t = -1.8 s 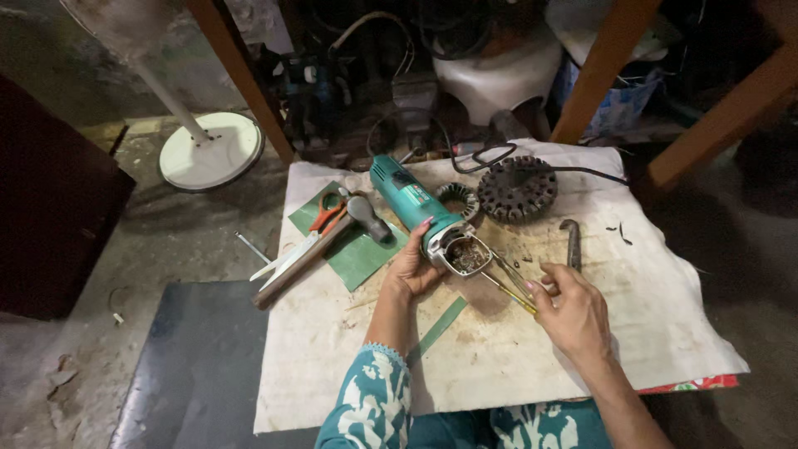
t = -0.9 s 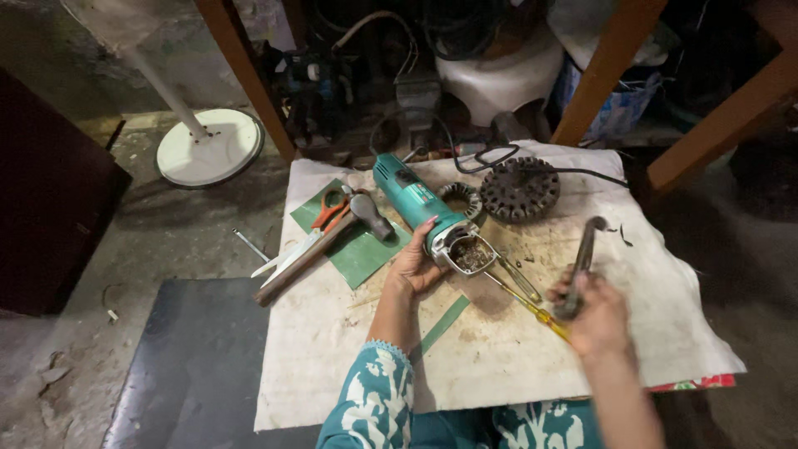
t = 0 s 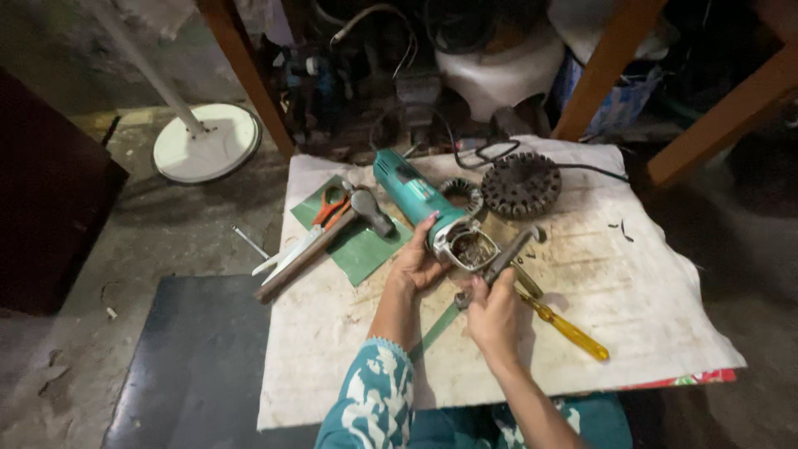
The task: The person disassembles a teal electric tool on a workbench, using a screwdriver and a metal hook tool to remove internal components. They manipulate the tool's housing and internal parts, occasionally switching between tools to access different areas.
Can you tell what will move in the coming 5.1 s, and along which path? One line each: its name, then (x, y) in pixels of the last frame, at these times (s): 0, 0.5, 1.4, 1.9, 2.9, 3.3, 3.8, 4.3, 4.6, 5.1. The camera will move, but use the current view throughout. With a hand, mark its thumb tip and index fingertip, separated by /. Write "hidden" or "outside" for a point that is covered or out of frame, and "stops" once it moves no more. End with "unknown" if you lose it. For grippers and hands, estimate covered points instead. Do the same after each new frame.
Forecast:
dark metal hook tool: (501, 263) (486, 282) (514, 294) (501, 290) (591, 267) stops
right hand: (480, 286)/(492, 285) (470, 292)/(476, 293) (489, 294)/(486, 293) (477, 292)/(464, 299) (445, 263)/(492, 221) (450, 253)/(505, 220) stops

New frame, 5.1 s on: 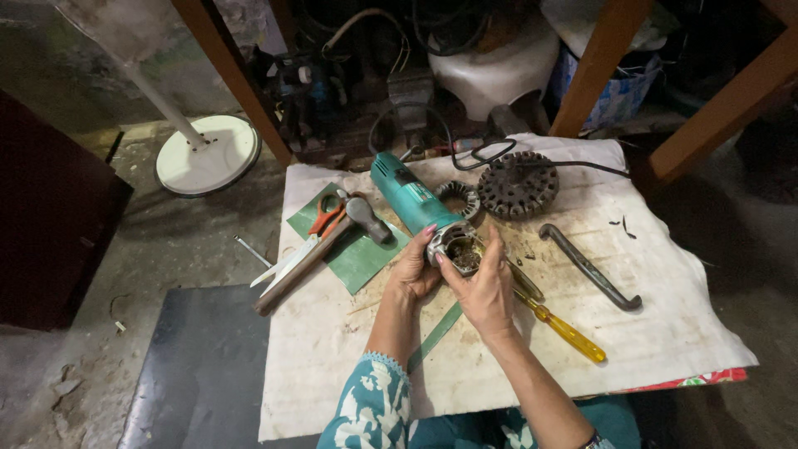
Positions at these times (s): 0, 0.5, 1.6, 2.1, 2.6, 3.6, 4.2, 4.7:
left hand: (432, 228)/(455, 227) (432, 227)/(445, 222) (416, 220)/(446, 219) (418, 220)/(443, 221) (417, 219)/(443, 221) (417, 222)/(439, 223) (423, 223)/(442, 222) (424, 221)/(450, 220)
right hand: (438, 259)/(496, 222) (527, 261)/(523, 249) (468, 247)/(467, 239) (439, 247)/(441, 238) (431, 248)/(436, 236) (429, 244)/(436, 227) (429, 243)/(437, 236) (527, 260)/(527, 245)

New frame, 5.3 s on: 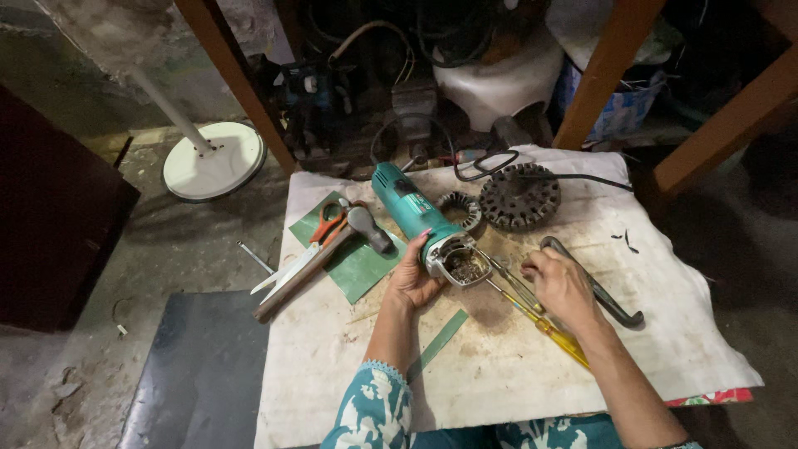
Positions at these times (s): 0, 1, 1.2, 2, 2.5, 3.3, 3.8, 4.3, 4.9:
small screwdriver with clear greenish handle: (516, 286) (516, 286) (516, 286) (516, 286) (516, 286) (519, 255) (519, 267) (510, 271) (510, 270)
right hand: (531, 267)/(527, 262) (470, 239)/(469, 234) (471, 237)/(471, 230) (467, 235)/(469, 230) (473, 237)/(476, 229) (522, 270)/(530, 268) (521, 275)/(528, 261) (510, 277)/(516, 263) (509, 278)/(516, 265)

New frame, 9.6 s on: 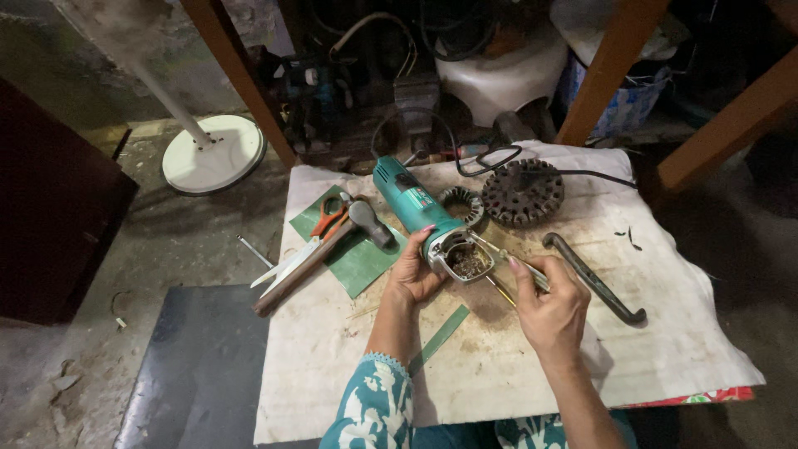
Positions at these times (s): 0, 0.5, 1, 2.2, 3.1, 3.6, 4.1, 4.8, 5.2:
right hand: (515, 263)/(524, 263) (517, 266)/(525, 265) (510, 273)/(529, 259) (509, 266)/(526, 262) (514, 264)/(523, 272) (516, 267)/(525, 268) (506, 271)/(523, 265) (504, 267)/(519, 267) (517, 263)/(524, 280)

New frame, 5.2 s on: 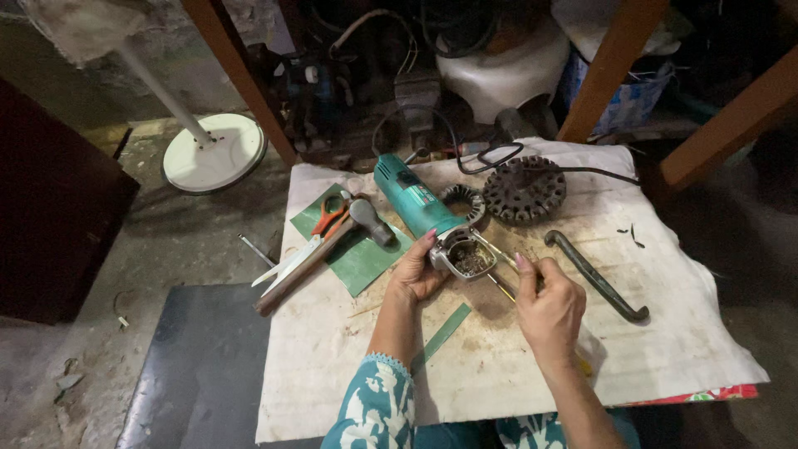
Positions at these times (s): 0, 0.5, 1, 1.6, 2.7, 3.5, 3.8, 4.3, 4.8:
small screwdriver with clear greenish handle: (514, 263) (513, 262) (514, 266) (482, 277) (479, 281) stops
right hand: (520, 260)/(527, 277) (518, 261)/(524, 269) (509, 267)/(527, 266) (485, 287)/(494, 278) (478, 290)/(490, 283) stops

